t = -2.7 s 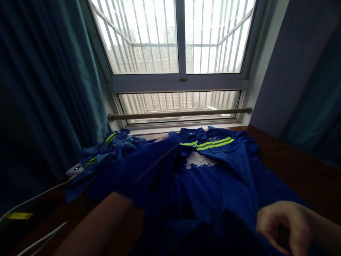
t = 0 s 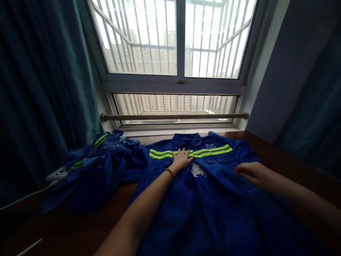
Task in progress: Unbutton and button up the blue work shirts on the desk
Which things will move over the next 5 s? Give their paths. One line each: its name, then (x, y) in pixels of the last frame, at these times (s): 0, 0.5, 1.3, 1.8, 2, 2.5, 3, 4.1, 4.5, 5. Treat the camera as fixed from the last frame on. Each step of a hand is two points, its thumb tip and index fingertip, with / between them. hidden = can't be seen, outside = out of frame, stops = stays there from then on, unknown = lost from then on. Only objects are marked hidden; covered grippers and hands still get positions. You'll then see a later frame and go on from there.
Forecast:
blue work shirt with neon stripes: (202, 193) (197, 185) (196, 188) (198, 186) (198, 187) (198, 185) (197, 188) stops
left hand: (194, 157)/(190, 150) (193, 156)/(188, 150) (193, 157)/(190, 155) (194, 155)/(192, 156) (194, 156)/(192, 154) (193, 150)/(190, 147) (193, 154)/(192, 153) stops
right hand: (238, 175)/(234, 179) (194, 153)/(192, 149) (197, 156)/(196, 158) (195, 153)/(198, 155) (194, 151)/(198, 155) (194, 148)/(192, 147) (193, 153)/(192, 152) stops

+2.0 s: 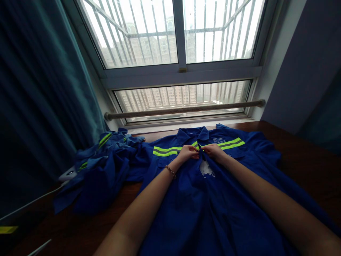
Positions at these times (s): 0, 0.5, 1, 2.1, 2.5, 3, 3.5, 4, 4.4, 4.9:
left hand: (200, 153)/(199, 152) (199, 147)/(196, 144) (200, 151)/(198, 150) (196, 150)/(194, 147) (197, 150)/(192, 145) (197, 152)/(193, 146) (197, 147)/(194, 145) (196, 148)/(192, 143) (197, 148)/(193, 143) (200, 152)/(194, 144)
right hand: (201, 148)/(205, 152) (201, 144)/(198, 144) (200, 150)/(198, 149) stops

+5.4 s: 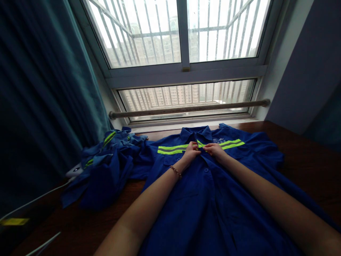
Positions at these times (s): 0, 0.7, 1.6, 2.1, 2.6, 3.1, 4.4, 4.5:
blue work shirt with neon stripes: (208, 188) (208, 188) (208, 187) (203, 184) (203, 184) (202, 183) stops
left hand: (202, 153)/(199, 144) (203, 151)/(199, 139) (203, 150)/(203, 147) (195, 145)/(197, 142) (193, 148)/(196, 145) (197, 162)/(196, 160) (203, 160)/(202, 159) (203, 161)/(203, 160)
right hand: (203, 149)/(204, 149) (203, 147)/(205, 147) (204, 148)/(203, 148) (203, 164)/(199, 161) (203, 164)/(204, 163) (209, 164)/(202, 161) (203, 160)/(202, 154) (203, 159)/(202, 156)

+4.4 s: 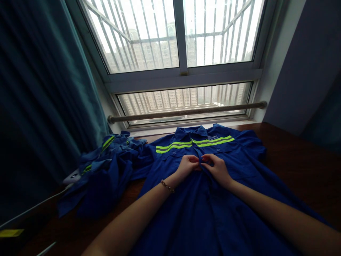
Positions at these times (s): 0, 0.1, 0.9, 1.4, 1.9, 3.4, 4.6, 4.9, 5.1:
left hand: (203, 164)/(202, 163) (203, 165)/(202, 164) (199, 158)/(197, 158) (201, 161)/(195, 156) (201, 162)/(201, 158) (203, 176)/(205, 173) (202, 174)/(199, 170) (200, 172)/(197, 168) (199, 168)/(195, 169)
right hand: (203, 163)/(202, 158) (203, 163)/(202, 160) (204, 163)/(202, 158) (204, 160)/(204, 158) (204, 160)/(207, 159) (209, 166)/(207, 165) (206, 169)/(200, 172) (204, 175)/(198, 171) (201, 181)/(196, 176)

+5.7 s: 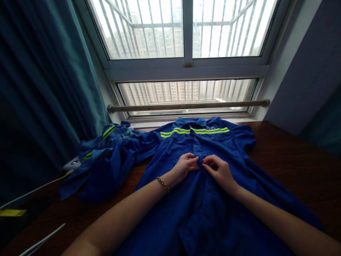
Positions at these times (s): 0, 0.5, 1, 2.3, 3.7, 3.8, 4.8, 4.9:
left hand: (200, 159)/(195, 157) (199, 158)/(196, 157) (201, 166)/(198, 157) (200, 161)/(195, 159) (201, 162)/(198, 158) (202, 163)/(198, 158) (195, 162)/(198, 160) (194, 160)/(197, 158)
right hand: (205, 165)/(203, 163) (205, 165)/(204, 163) (205, 166)/(202, 165) (207, 166)/(201, 163) (209, 165)/(206, 165) (209, 165)/(209, 168) (198, 177)/(202, 170) (197, 177)/(199, 165)

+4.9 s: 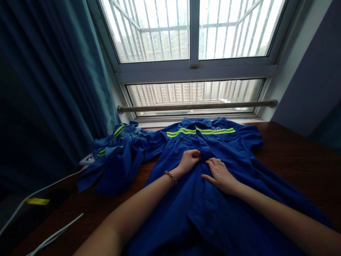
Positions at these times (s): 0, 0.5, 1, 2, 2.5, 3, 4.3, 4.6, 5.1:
blue work shirt with neon stripes: (206, 175) (200, 166) (203, 166) (206, 167) (205, 168) (204, 167) stops
left hand: (200, 159)/(203, 157) (194, 148)/(195, 147) (201, 160)/(201, 150) (204, 171)/(200, 158) (208, 221)/(216, 209) (203, 180)/(202, 176) (203, 172)/(203, 171) (199, 167)/(199, 167) (198, 167)/(196, 169)
right hand: (204, 175)/(205, 163) (192, 181)/(193, 166) (201, 185)/(200, 182) (214, 168)/(214, 166) unknown

